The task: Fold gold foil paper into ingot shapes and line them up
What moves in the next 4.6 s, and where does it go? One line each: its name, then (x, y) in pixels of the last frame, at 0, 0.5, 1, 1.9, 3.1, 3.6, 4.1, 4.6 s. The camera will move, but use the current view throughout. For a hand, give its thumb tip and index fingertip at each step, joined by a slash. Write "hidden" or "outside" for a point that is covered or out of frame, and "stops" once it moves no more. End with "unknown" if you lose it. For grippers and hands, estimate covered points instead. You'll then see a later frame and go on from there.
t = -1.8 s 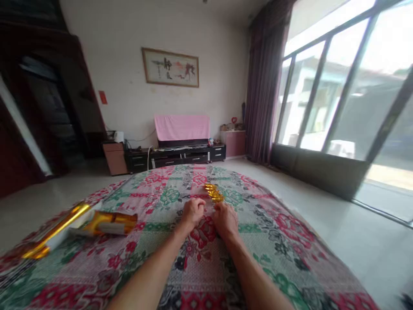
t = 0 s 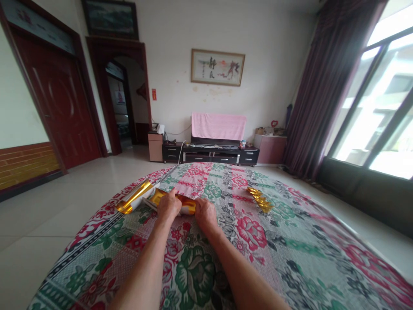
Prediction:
gold foil paper sheet: (187, 204) (220, 210) (226, 212) (232, 209) (227, 208) stops
left hand: (175, 199)/(176, 192) (191, 188)/(193, 184) (220, 214)/(219, 207) (224, 212)/(225, 196) (224, 207)/(224, 204) (225, 207)/(221, 195) (224, 205)/(223, 204) (224, 205)/(222, 204)
right hand: (199, 203)/(194, 207) (234, 208)/(228, 205) (240, 210)/(236, 208) (236, 212)/(233, 211) (234, 209)/(238, 196) (236, 209)/(234, 201) (236, 208)/(231, 205) (238, 207)/(233, 206)

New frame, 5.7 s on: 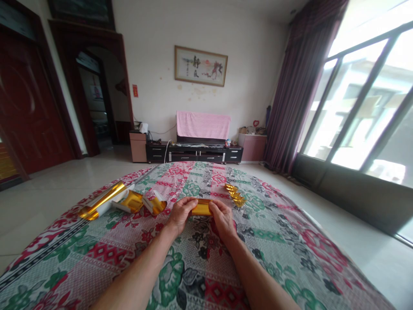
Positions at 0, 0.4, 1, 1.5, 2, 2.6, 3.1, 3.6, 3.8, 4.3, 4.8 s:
left hand: (198, 201)/(196, 201) (198, 201)/(196, 201) (200, 205)/(200, 202) (200, 204)/(200, 210) (194, 199)/(195, 202) (198, 199)/(199, 200) (198, 198)/(199, 198) stops
right hand: (211, 203)/(207, 206) (211, 203)/(207, 206) (211, 204)/(206, 207) (207, 205)/(202, 206) (207, 203)/(203, 209) (207, 203)/(200, 206) (204, 205)/(199, 207) (200, 209)/(197, 208) (199, 211)/(197, 209) (199, 214)/(197, 209) (204, 207)/(201, 215)

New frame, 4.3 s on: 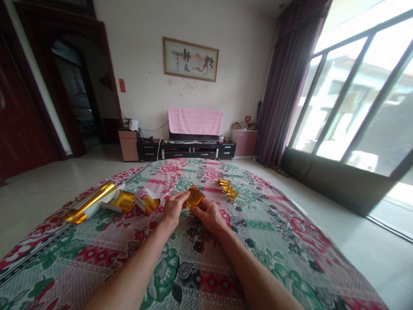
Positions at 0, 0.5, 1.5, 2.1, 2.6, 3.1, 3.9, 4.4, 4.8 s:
gold foil paper sheet: (194, 197) (193, 201) (195, 209) (197, 206) (198, 201) stops
left hand: (189, 193)/(190, 192) (190, 193)/(190, 193) (193, 201)/(196, 202) (193, 200)/(194, 190) (193, 201)/(195, 196) stops
right hand: (193, 210)/(190, 205) (197, 203)/(195, 210) (202, 200)/(198, 201) (206, 199)/(206, 192) (207, 197)/(206, 193) (204, 205)/(197, 199) (204, 202)/(198, 202) (204, 199)/(201, 198) (203, 199)/(202, 194)

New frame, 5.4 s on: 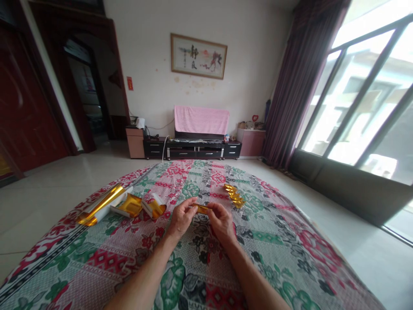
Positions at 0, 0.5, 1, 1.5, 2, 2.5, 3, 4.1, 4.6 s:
left hand: (197, 206)/(197, 198) (197, 206)/(197, 198) (197, 206)/(197, 199) (197, 206)/(198, 200) (195, 210)/(200, 205) (195, 212)/(199, 206) (196, 212)/(198, 213) stops
right hand: (208, 209)/(208, 207) (208, 209)/(207, 207) (208, 209)/(207, 208) (208, 209)/(207, 208) (208, 213)/(204, 213) (208, 215)/(204, 217) stops

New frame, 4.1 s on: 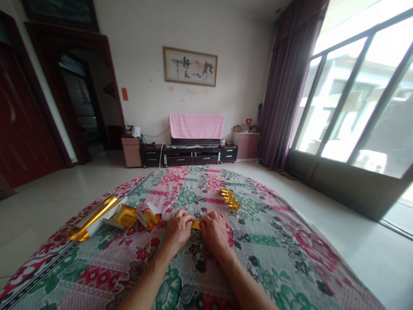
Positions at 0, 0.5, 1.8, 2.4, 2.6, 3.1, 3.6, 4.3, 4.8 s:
right hand: (204, 220)/(202, 225) (204, 220)/(202, 225) (203, 221)/(202, 225) (204, 222)/(201, 224) (204, 224)/(201, 225) (206, 231)/(200, 227) (207, 231)/(200, 227) (202, 224)/(201, 222) (203, 225)/(202, 225)

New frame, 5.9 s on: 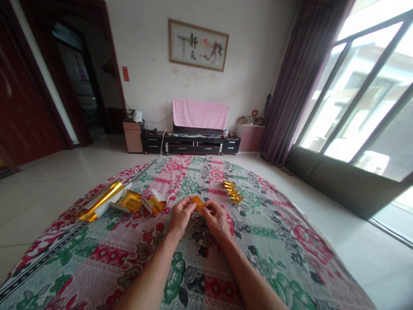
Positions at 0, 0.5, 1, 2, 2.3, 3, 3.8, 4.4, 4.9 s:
left hand: (196, 202)/(196, 197) (196, 204)/(194, 197) (197, 210)/(202, 206) stops
right hand: (203, 207)/(203, 206) (209, 204)/(210, 197) (210, 204)/(209, 202) (209, 205)/(207, 208) stops

